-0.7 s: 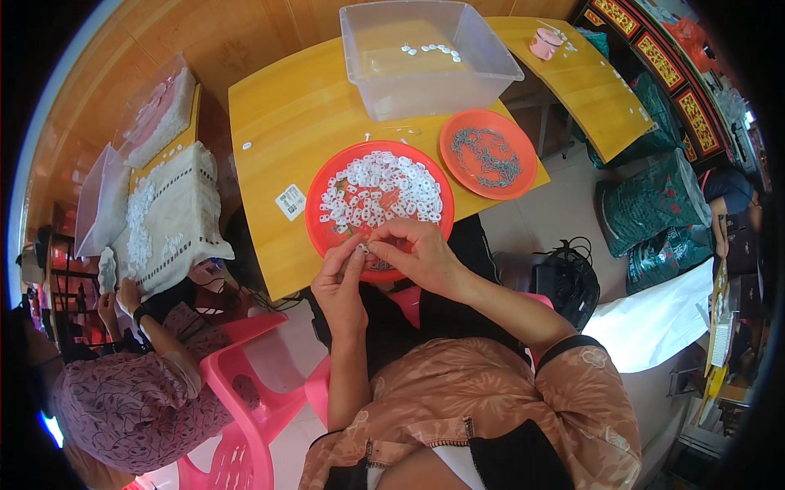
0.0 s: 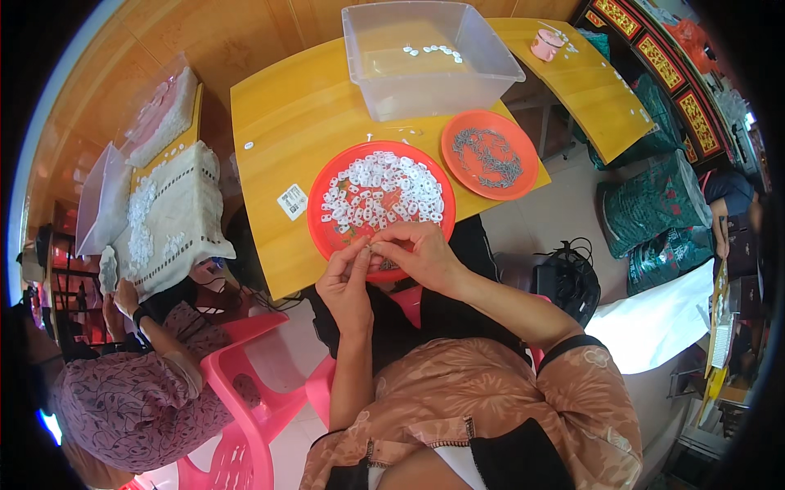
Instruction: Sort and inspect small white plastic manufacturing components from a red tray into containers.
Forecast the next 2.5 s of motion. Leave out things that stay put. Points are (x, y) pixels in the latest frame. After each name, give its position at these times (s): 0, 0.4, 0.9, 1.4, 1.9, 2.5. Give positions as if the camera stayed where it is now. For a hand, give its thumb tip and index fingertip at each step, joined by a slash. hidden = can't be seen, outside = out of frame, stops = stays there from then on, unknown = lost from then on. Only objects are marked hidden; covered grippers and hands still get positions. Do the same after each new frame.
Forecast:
right hand: (383, 247)/(379, 244) (382, 246)/(378, 242) (379, 250)/(376, 249) (384, 181)/(384, 173) (377, 178)/(372, 172) (382, 241)/(365, 218)

